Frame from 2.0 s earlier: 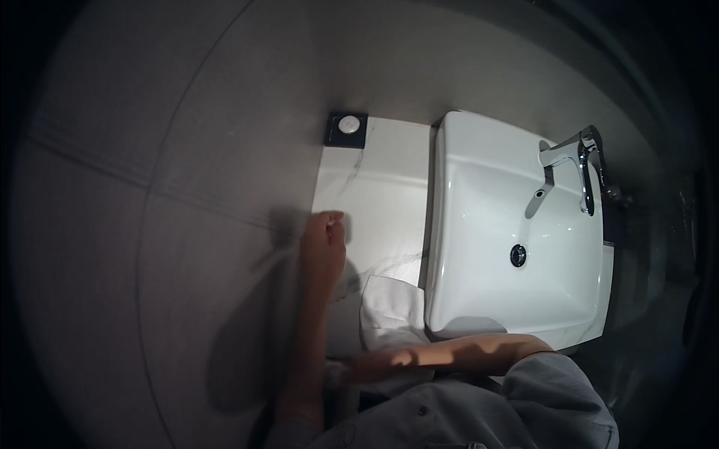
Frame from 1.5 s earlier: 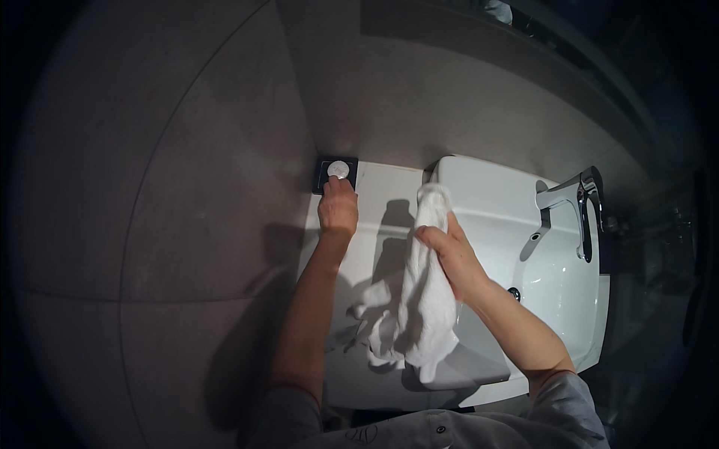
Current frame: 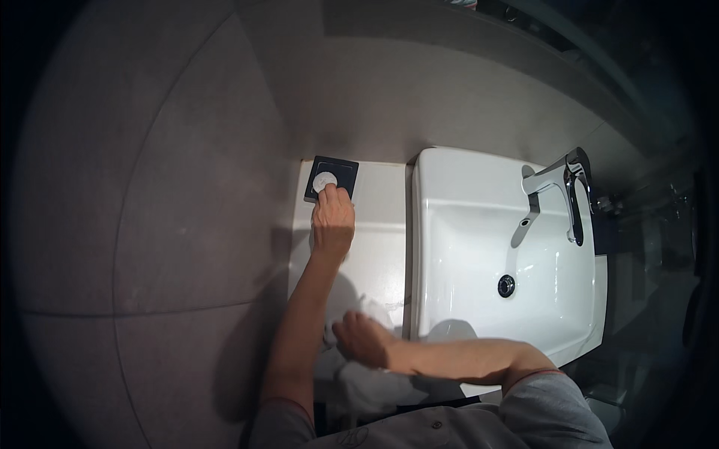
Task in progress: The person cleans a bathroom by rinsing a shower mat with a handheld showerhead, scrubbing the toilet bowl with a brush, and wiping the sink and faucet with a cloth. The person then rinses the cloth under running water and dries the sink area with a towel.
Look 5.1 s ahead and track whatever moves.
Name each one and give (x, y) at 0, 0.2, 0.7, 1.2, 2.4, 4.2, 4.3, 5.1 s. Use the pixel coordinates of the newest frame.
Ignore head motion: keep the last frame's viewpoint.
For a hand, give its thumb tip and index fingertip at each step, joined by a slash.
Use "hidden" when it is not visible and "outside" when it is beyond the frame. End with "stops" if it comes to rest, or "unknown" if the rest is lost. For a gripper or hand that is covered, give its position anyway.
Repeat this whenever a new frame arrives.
white towel: (371, 365) (371, 368) (370, 360) (352, 361) (549, 267) (613, 243) (618, 242) (605, 289)
amber glass tumbler: hidden hidden hidden (608, 202) (608, 202) (616, 235) (619, 240) (610, 240)
left hand: (348, 206)/(344, 198) (344, 199)/(342, 194) (325, 181)/(325, 162) (340, 188)/(316, 173) (410, 274)/(407, 248) (620, 245)/(609, 225) (625, 253)/(617, 230) (602, 240)/(608, 242)
right hand: (351, 341)/(348, 334) (352, 355)/(353, 347) (353, 354)/(349, 344) (334, 358)/(331, 345) (570, 227)/(574, 212) (616, 242)/(615, 241) (616, 253)/(616, 253) (607, 258)/(611, 256)

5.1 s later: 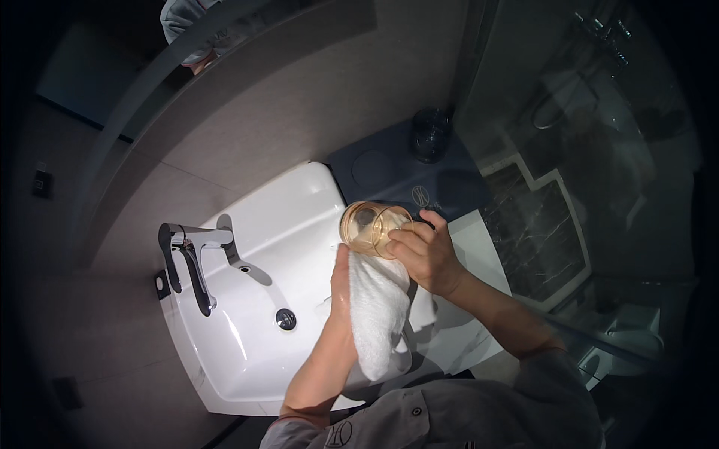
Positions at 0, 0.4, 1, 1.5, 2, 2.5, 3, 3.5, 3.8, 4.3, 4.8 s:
white towel: (379, 314) (357, 252) (348, 245) (339, 292) (331, 282) (297, 294) (307, 347) (305, 317) (296, 344) (286, 345) (303, 343)
amber glass tumbler: (374, 229) (436, 196) (452, 185) (379, 163) (332, 232) (324, 290) (300, 314) (308, 302) (254, 309) (281, 333) (266, 323)
left hand: (351, 240)/(380, 230) (367, 161)/(358, 139) (419, 228)/(421, 193) (395, 300)/(392, 287) (310, 225)/(311, 230) (285, 281)/(283, 264) (294, 351)/(309, 303) (308, 327)/(318, 313) (272, 338)/(267, 320) (299, 350)/(297, 345) (288, 346)/(287, 336)
right hand: (398, 251)/(394, 250) (446, 222)/(450, 220) (458, 209)/(461, 204) (392, 175)/(392, 175) (359, 245)/(348, 237) (344, 243)/(318, 252) (310, 299)/(286, 273) (302, 276)/(301, 283) (334, 338)/(329, 309) (274, 330)/(267, 315) (287, 341)/(291, 324)

